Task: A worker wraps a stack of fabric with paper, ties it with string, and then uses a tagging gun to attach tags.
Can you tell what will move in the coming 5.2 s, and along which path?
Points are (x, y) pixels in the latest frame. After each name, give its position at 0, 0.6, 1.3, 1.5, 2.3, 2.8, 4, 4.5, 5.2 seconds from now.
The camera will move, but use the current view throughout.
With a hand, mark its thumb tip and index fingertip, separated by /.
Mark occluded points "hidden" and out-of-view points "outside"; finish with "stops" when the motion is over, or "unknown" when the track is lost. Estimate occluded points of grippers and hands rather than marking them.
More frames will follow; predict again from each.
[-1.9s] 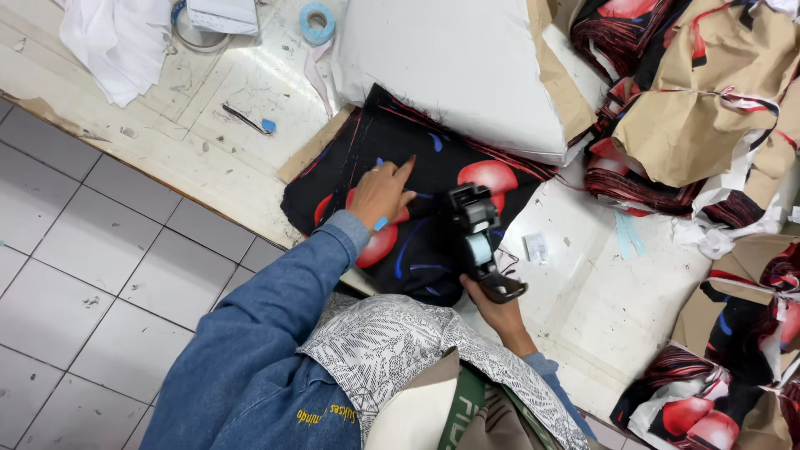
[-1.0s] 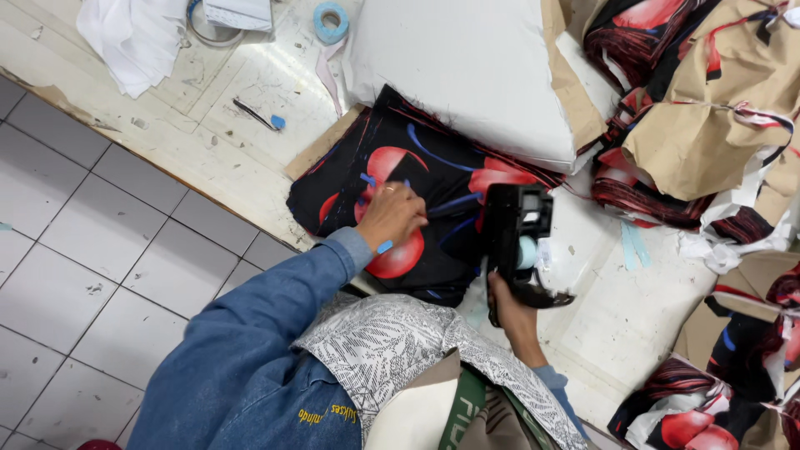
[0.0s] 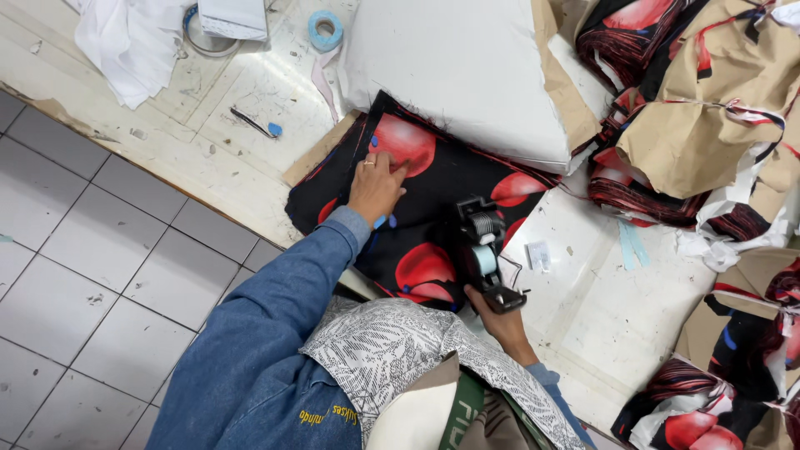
black label gun: (482, 250) (530, 240) (522, 242) (487, 241) (486, 242) (499, 248) (522, 238) (514, 232) (537, 229)
left hand: (405, 199)/(407, 175) (438, 227)/(433, 228) (425, 235)/(423, 225) (430, 202)/(424, 181) (418, 198)/(413, 176) (408, 209)/(409, 201) (424, 226)/(419, 218) (442, 222)/(435, 220) (437, 251)/(433, 245)
right hand: (467, 298)/(477, 311) (496, 272)/(492, 288) (491, 284)/(491, 303) (475, 282)/(478, 302) (469, 281)/(477, 299) (470, 291)/(477, 304) (492, 277)/(494, 296) (484, 270)/(486, 283) (507, 267)/(507, 280)

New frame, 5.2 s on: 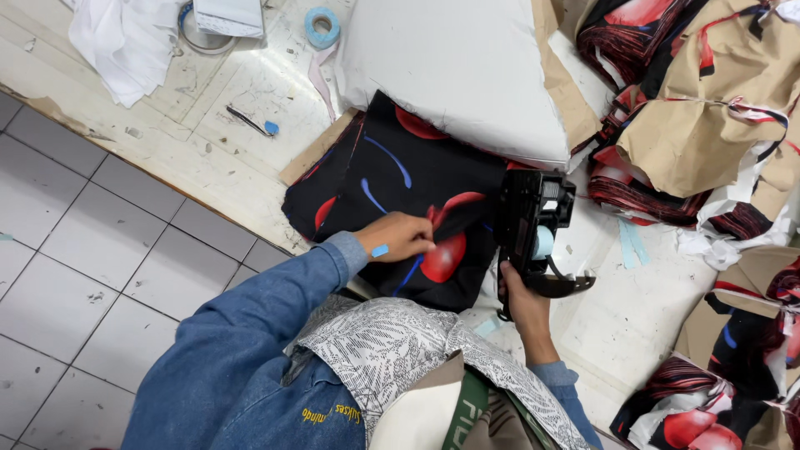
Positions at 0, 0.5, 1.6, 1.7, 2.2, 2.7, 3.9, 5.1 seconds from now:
black label gun: (535, 233) (529, 233) (497, 293) (499, 293) (539, 247) (535, 246) (513, 256) (488, 259)
left hand: (434, 255)/(430, 249) (443, 249)/(438, 241) (369, 245)/(358, 198) (392, 221)/(391, 191) (445, 258)/(442, 244) (454, 287)/(445, 284) (407, 234)/(405, 225) (397, 222)/(396, 202)
right hand: (505, 271)/(505, 284) (497, 271)/(493, 285) (490, 408)/(500, 405) (494, 391)/(501, 395) (504, 272)/(511, 284) (504, 278)/(506, 293) (497, 302)/(500, 314) (476, 296)/(488, 289)

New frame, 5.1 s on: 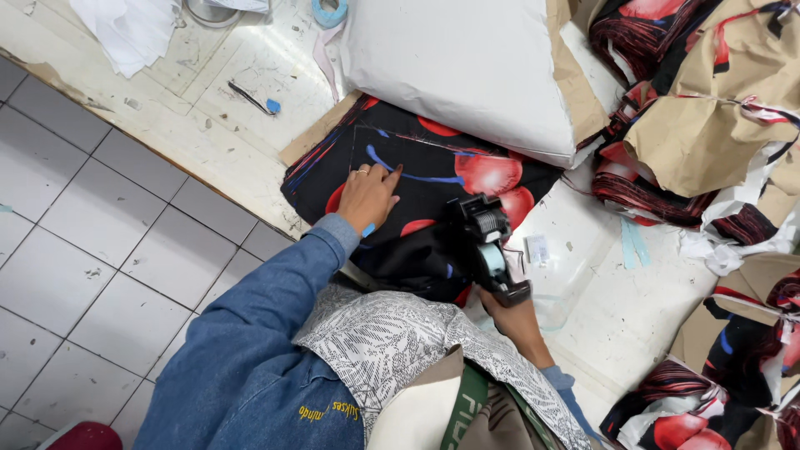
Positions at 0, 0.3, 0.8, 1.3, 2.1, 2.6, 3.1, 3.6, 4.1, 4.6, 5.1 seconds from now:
black label gun: (488, 247) (551, 263) (546, 291) (555, 287) (547, 281) (541, 252) (554, 256) (540, 262) (504, 259) (524, 245) (554, 271)
left hand: (397, 206)/(397, 185) (415, 220)/(415, 181) (430, 217)/(435, 179) (442, 270)/(454, 226) (404, 183)/(400, 170) (450, 305)/(455, 283) (437, 274)/(430, 261) (404, 201)/(401, 199) (398, 189)/(397, 176) (441, 261)/(434, 261) (416, 205)/(417, 199)
right hand: (473, 284)/(486, 277) (518, 299)/(516, 305) (514, 323)/(508, 326) (523, 317)/(517, 321) (513, 292)/(522, 312) (513, 285)/(512, 301) (528, 291)/(527, 305) (517, 301)/(517, 312) (491, 299)/(495, 309) (488, 264)/(500, 280) (528, 301)/(524, 312)

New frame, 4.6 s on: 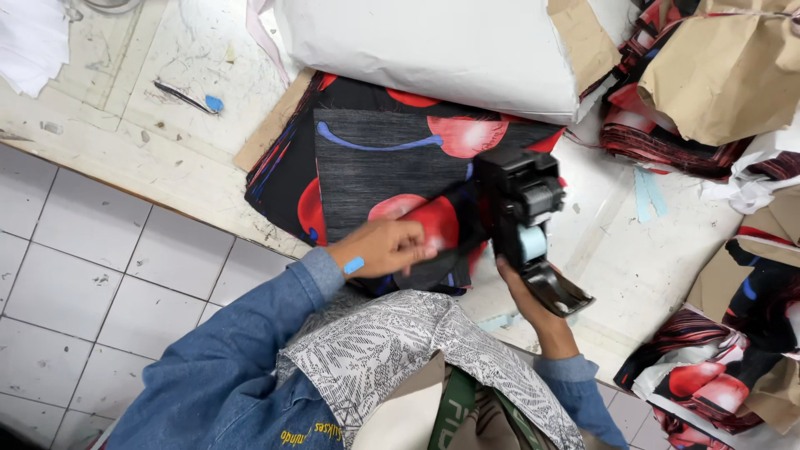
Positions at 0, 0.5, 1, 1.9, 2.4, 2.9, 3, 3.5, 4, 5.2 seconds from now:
black label gun: (522, 225) (561, 246) (497, 240) (486, 225) (503, 255) (483, 232) (493, 239) (496, 260) (542, 246) (649, 292)
left hand: (430, 261)/(423, 258) (395, 197)/(395, 190) (373, 150)/(365, 155) (376, 160)/(373, 147) (366, 163)/(367, 160) (361, 157)/(358, 153) (358, 147)/(348, 159) (361, 166)/(356, 158) (436, 298)/(442, 249) (420, 296)/(444, 240)
right hand: (484, 253)/(499, 264) (532, 283)/(529, 294) (485, 293)/(494, 306) (477, 270)/(485, 269) (486, 298)/(491, 305) (475, 280)/(479, 282) (479, 286)/(494, 305) (477, 298)/(489, 293) (514, 273)/(514, 287) (669, 326)/(722, 338)

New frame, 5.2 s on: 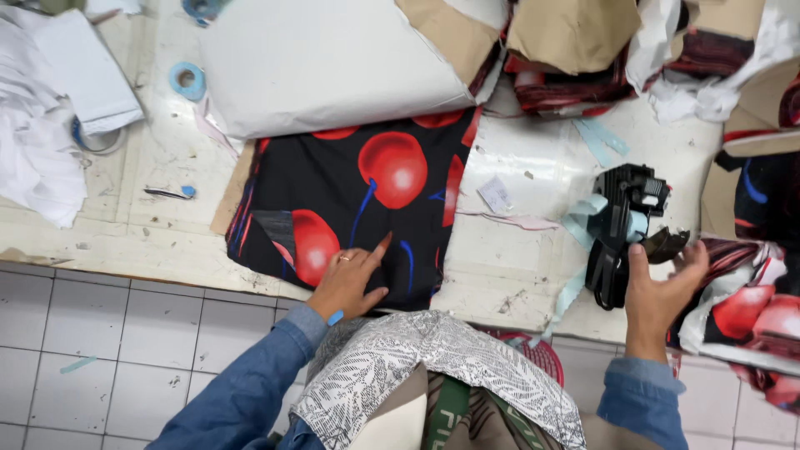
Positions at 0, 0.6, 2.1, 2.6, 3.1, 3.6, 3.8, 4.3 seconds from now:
stack of black cherry-print fabric: (356, 210) (423, 267) stops
brown and white wrapping paper: (350, 60) (322, 50) (356, 123) (355, 132) stops
small white paper tag: (495, 196) (495, 196) (495, 196) (495, 196) (502, 202) (436, 210) (425, 208) (424, 203)
pale pink fabric tie string: (519, 221) (519, 221) (519, 221) (519, 221) (519, 221) (487, 225) (499, 246) (447, 210)
left hand: (388, 299)/(389, 242) (255, 91)/(201, 63) (339, 189)/(332, 122) (326, 191)/(277, 133) (402, 210)/(385, 159) (428, 212)/(418, 173) (416, 211)/(406, 173) (410, 206)/(392, 169)
right hand: (640, 256)/(699, 250) (355, 29)/outside (422, 281)/(388, 274) (461, 228)/(469, 222) (504, 210)/(508, 206) (496, 235)/(502, 233) (524, 269)/(519, 266) (439, 219)/(446, 213)

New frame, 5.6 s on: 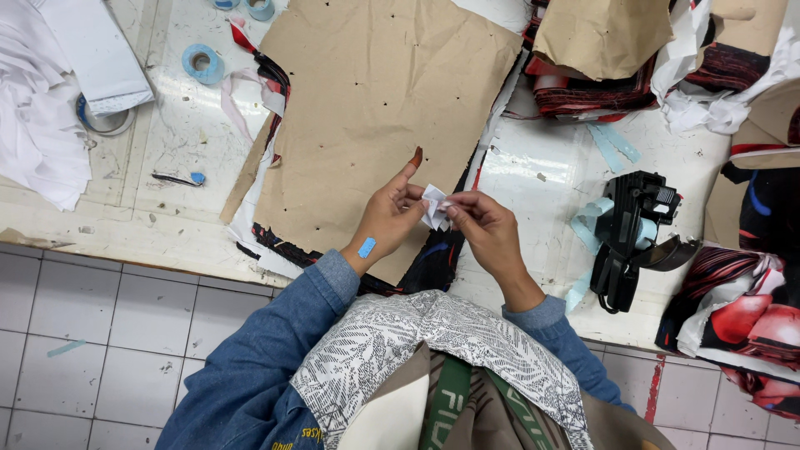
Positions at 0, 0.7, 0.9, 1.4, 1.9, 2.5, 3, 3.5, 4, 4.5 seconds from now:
small white paper tag: (434, 206) (424, 208) (430, 214) (433, 214) (435, 208) (440, 212) (442, 208) (458, 198) (476, 220) (482, 211)
pale pink fabric tie string: (446, 205) (433, 215) (434, 210) (434, 210) (436, 210) (444, 206) (447, 200) (445, 183) (491, 198) (521, 223)
left hand: (426, 211)/(415, 168) (429, 222)/(424, 169) (424, 219)/(416, 168) (429, 215)/(418, 170) (424, 218)/(414, 165) (436, 214)/(411, 155) (443, 199)/(402, 126) (440, 172)/(411, 106) (494, 184)/(484, 123) (408, 114)/(404, 55)
right hand: (449, 215)/(448, 204) (432, 222)/(431, 215) (438, 220)/(438, 214) (438, 218)/(442, 211) (437, 215)/(438, 213) (442, 214)/(452, 202) (451, 213)/(456, 208) (466, 214)/(458, 209) (491, 235)/(486, 231) (467, 263)/(477, 253)

